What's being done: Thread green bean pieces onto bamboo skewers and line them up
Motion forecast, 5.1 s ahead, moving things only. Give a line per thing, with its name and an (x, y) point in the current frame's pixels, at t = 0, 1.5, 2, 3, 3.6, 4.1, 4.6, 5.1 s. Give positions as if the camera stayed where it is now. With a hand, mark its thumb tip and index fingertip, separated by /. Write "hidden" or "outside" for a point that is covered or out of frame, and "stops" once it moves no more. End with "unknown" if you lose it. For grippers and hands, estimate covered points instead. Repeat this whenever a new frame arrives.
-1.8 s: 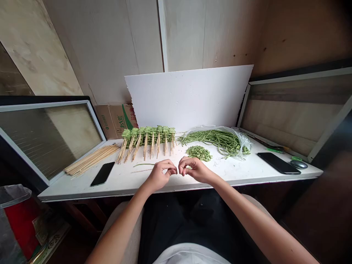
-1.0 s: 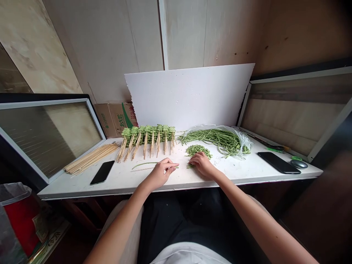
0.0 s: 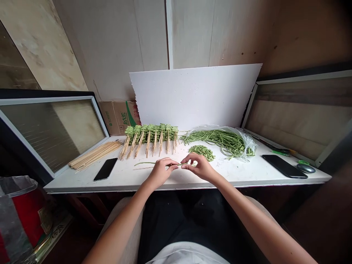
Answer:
long green bean: (155, 164) (152, 165) (154, 166) (149, 169) (143, 174) (143, 177) (162, 188) (160, 164)
left hand: (178, 165)/(180, 165) (177, 164)/(181, 166) (178, 166)/(180, 157) (177, 166)/(178, 172) (173, 163)/(174, 166) (175, 165)/(177, 164) (178, 169)/(180, 157) (174, 160)/(175, 161)
right hand: (182, 165)/(182, 164) (194, 155)/(192, 158) (180, 165)/(179, 165) (179, 167)/(180, 170) (194, 156)/(192, 158) (192, 156)/(191, 158) (179, 165)/(179, 167) (185, 160)/(183, 161)

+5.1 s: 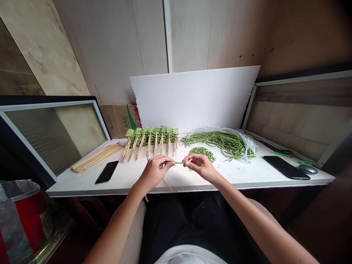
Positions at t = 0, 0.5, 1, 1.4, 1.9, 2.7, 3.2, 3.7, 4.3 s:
long green bean: (161, 167) (168, 167) (171, 169) (171, 182) (173, 184) (162, 191) (146, 155) (166, 158) (174, 164)
left hand: (175, 163)/(175, 164) (178, 166)/(178, 167) (181, 168)/(180, 170) (179, 170)/(181, 175) (182, 169)/(181, 176) (168, 154)/(172, 159) (152, 149)/(156, 147) (164, 157)/(171, 151) (177, 166)/(177, 165)
right hand: (185, 163)/(184, 163) (179, 171)/(180, 166) (180, 166)/(182, 167) (181, 170)/(181, 171) (181, 170)/(183, 171) (192, 155)/(191, 154) (192, 167)/(194, 166) (190, 159)/(188, 158) (182, 164)/(181, 163)

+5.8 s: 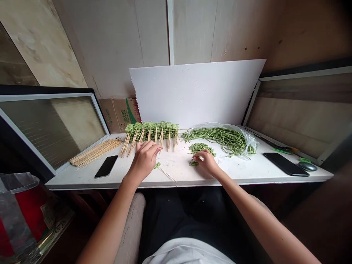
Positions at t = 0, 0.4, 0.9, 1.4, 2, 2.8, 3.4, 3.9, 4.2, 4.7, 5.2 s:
long green bean: (158, 153) (161, 152) (165, 151) (173, 159) (178, 165) (175, 162) (173, 160) (175, 157) (176, 160) (177, 166) hidden
left hand: (158, 149)/(163, 150) (163, 152)/(166, 152) (163, 153)/(172, 148) (176, 161)/(180, 149) (177, 162)/(177, 169) (169, 157)/(173, 161) (171, 159)/(178, 151) (177, 160)/(177, 158) (179, 161)/(179, 160) (172, 163)/(178, 170) (173, 157)/(175, 161)
right hand: (194, 157)/(193, 159) (193, 158)/(190, 162) (193, 156)/(190, 159) (179, 161)/(178, 159) (179, 162)/(179, 165) (195, 159)/(193, 160) (186, 158)/(183, 158) (184, 157)/(183, 155) (182, 160)/(182, 160) (181, 165)/(179, 171) (192, 154)/(191, 156)

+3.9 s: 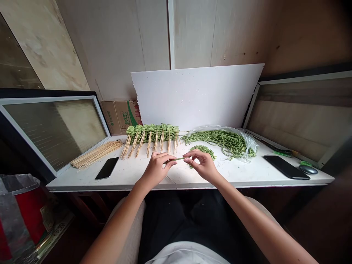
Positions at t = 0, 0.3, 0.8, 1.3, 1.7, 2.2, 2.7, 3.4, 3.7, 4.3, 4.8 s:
long green bean: (175, 159) (177, 162) (178, 168) hidden hidden hidden hidden hidden (168, 165) (176, 163) (178, 169)
left hand: (177, 163)/(178, 161) (179, 163)/(180, 163) (172, 165)/(178, 172) (173, 160)/(176, 163) (175, 161)/(177, 164) (175, 161)/(180, 161) (175, 161)/(180, 161) (175, 162)/(180, 162) (177, 167)/(180, 159) (177, 164)/(179, 164) (177, 167)/(180, 173)
right hand: (185, 159)/(183, 157) (182, 163)/(182, 162) (182, 167)/(179, 174) (193, 157)/(191, 159) (195, 160)/(192, 163) (195, 159)/(191, 161) (194, 159)/(191, 162) (195, 157)/(192, 161) (191, 157)/(187, 159) (182, 164)/(182, 160) (185, 164)/(180, 169)

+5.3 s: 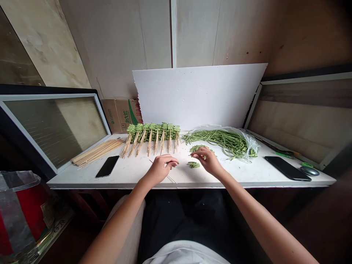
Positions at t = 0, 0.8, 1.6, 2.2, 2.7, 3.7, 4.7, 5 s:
long green bean: hidden hidden (179, 162) hidden hidden (179, 159) (177, 168) (178, 170)
left hand: (176, 162)/(179, 165) (177, 163)/(181, 164) (180, 163)/(181, 162) (176, 161)/(179, 166) (178, 161)/(179, 164) (177, 155)/(174, 154) (180, 166)/(181, 173) (181, 170)/(182, 177)
right hand: (192, 155)/(190, 156) (195, 155)/(192, 158) (182, 163)/(182, 163) (185, 162)/(184, 163) (194, 160)/(193, 161) (184, 160)/(183, 159) (185, 162)/(180, 168) (183, 164)/(183, 171)

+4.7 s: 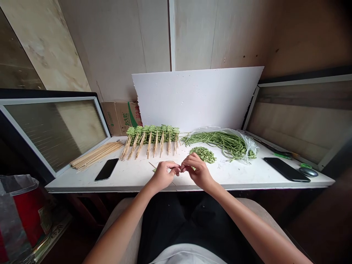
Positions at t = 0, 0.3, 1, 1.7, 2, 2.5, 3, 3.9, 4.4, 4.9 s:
long green bean: (176, 170) (178, 172) (178, 173) (177, 170) (180, 170) (183, 169) (189, 160) (192, 155) (198, 146) (208, 139)
bamboo skewer with a few bean pieces: (162, 175) (162, 175) (162, 175) (162, 175) (162, 175) (162, 175) (163, 175) (156, 167) (159, 155) (168, 147)
left hand: (180, 169)/(181, 175) (180, 172)/(182, 179) (182, 169)/(179, 173) (181, 163)/(181, 166) (181, 164)/(181, 166) (184, 165)/(183, 165) (170, 173)/(162, 176) (150, 177)/(151, 174) (155, 158)/(155, 160) (163, 153)/(164, 153)
right hand: (184, 164)/(180, 170) (182, 167)/(182, 173) (184, 162)/(182, 163) (213, 155)/(213, 156) (214, 152)/(214, 158) (187, 170)/(185, 166) (189, 164)/(189, 165) (190, 160)/(190, 155) (200, 148)/(200, 149) (208, 142)/(204, 142)

